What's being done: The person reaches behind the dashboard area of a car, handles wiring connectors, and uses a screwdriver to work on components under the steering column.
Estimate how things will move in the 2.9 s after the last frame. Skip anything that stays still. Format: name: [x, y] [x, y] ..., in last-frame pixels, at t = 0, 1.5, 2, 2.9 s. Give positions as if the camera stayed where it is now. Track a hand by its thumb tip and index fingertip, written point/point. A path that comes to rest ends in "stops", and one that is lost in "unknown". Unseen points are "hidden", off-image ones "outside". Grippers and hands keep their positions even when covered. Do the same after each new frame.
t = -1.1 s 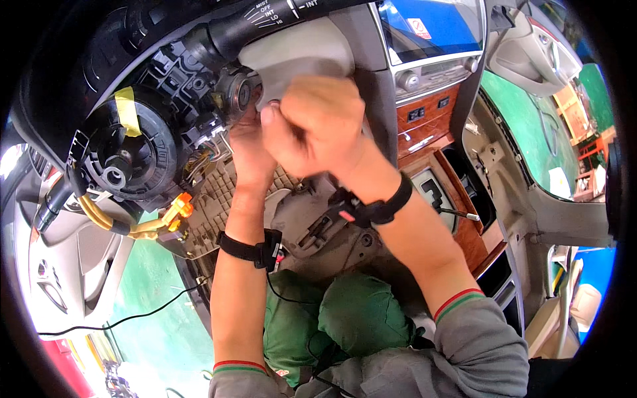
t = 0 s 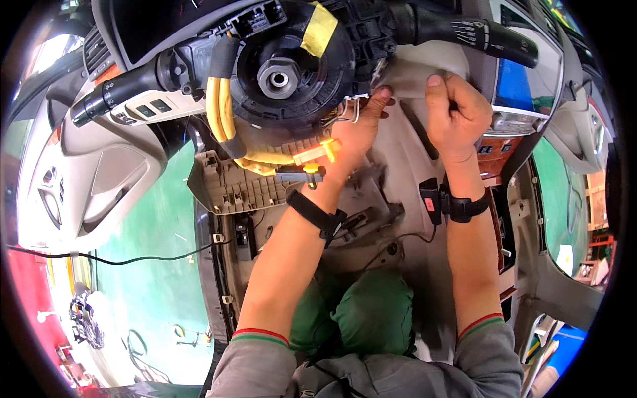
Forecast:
dark gray plastic steering column cover: [362, 202] [362, 202] [362, 202] [329, 198]
left hand: [387, 93]/[385, 95] [215, 224]/[220, 217] [237, 253]/[242, 248] [287, 234]/[309, 231]
right hand: [433, 77]/[447, 103] [403, 85]/[404, 78] [367, 187]/[366, 189] [335, 239]/[338, 232]

